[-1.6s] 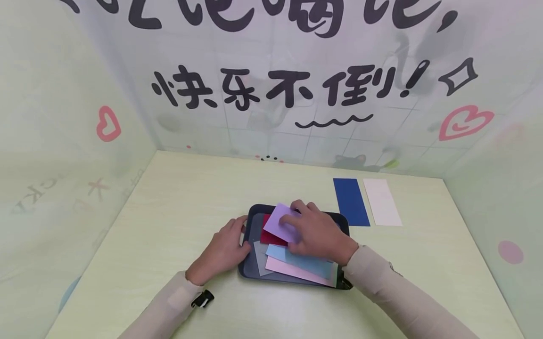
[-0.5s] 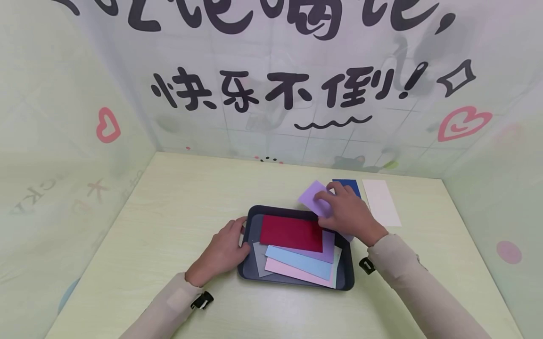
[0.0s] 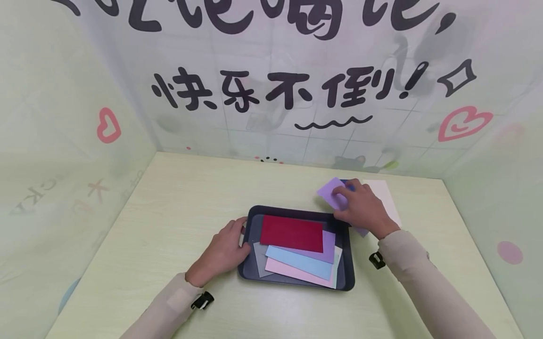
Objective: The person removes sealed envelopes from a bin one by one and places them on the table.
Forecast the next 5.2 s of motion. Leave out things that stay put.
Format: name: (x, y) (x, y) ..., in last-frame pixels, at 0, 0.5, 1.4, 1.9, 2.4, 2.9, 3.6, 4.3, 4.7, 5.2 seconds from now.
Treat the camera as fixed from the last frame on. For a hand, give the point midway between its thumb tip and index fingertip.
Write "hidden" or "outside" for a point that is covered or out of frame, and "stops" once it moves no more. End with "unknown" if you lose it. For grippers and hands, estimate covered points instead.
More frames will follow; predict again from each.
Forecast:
purple envelope: (349, 207) (370, 207) (401, 210) (413, 210) (418, 211) stops
right hand: (327, 203) (349, 200) (381, 203) (394, 202) (398, 203) (398, 203) (381, 200) (333, 201) (305, 213) (284, 236)

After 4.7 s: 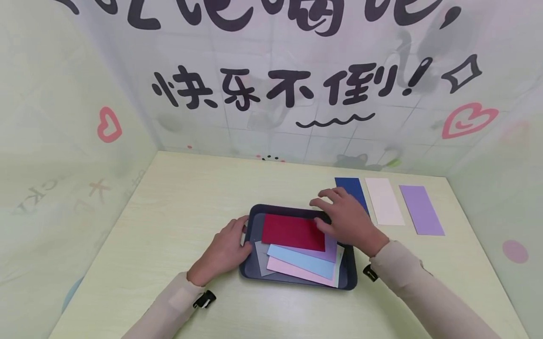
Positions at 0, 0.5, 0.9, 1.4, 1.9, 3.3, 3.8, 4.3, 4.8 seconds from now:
dark red envelope: (294, 232) (294, 232) (294, 232) (292, 234) (292, 235) (321, 234) (352, 244) (375, 255) (374, 264)
right hand: (307, 212) (285, 235) (279, 241) (279, 244) (279, 245) (307, 238) (333, 242) (357, 246) (357, 253)

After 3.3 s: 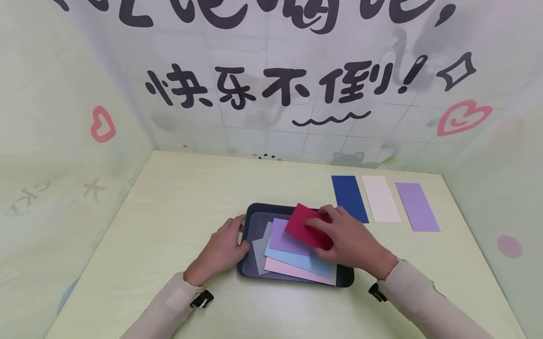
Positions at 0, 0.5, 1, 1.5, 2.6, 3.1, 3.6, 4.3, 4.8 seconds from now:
dark red envelope: (317, 233) (349, 242) (371, 253) (370, 261) stops
right hand: (303, 237) (330, 241) (353, 244) (354, 251) (352, 238) (322, 227) (288, 235) (282, 244) (281, 243)

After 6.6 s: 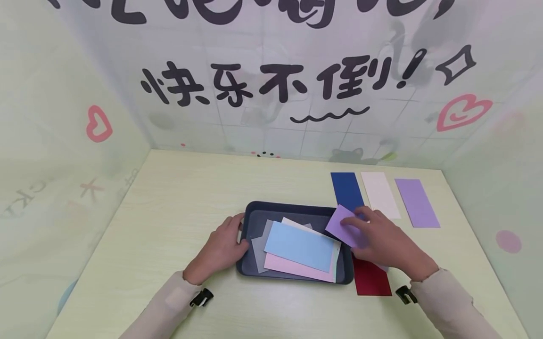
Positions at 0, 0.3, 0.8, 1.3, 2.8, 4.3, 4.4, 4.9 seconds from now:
purple envelope: (360, 237) (380, 244) (400, 256) (406, 260) stops
right hand: (340, 236) (359, 240) (377, 247) (383, 249) (361, 233) (275, 246) stops

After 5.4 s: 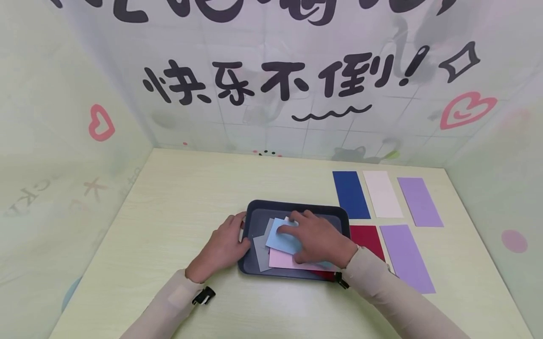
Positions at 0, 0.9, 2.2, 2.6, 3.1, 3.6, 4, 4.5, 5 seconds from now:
light blue envelope: (300, 244) (318, 231) (398, 244) (424, 254) (444, 265) (448, 266) stops
right hand: (279, 245) (298, 233) (375, 236) (399, 244) (420, 253) (425, 252) (424, 249) (424, 249) (399, 230)

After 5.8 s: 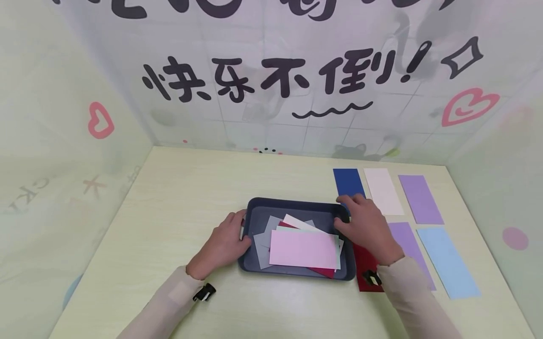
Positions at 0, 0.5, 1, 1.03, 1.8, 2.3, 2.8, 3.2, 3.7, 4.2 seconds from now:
pink envelope: (303, 250) (303, 250) (303, 250) (303, 250) (304, 248) (301, 248) (298, 245) (297, 236) (275, 209) (239, 189)
left hand: (240, 223) (238, 218) (269, 222) (272, 224) (296, 245) (294, 248) (294, 246) (290, 237) (268, 210) (229, 189)
right hand: (330, 210) (326, 208) (324, 210) (324, 211) (334, 219) stops

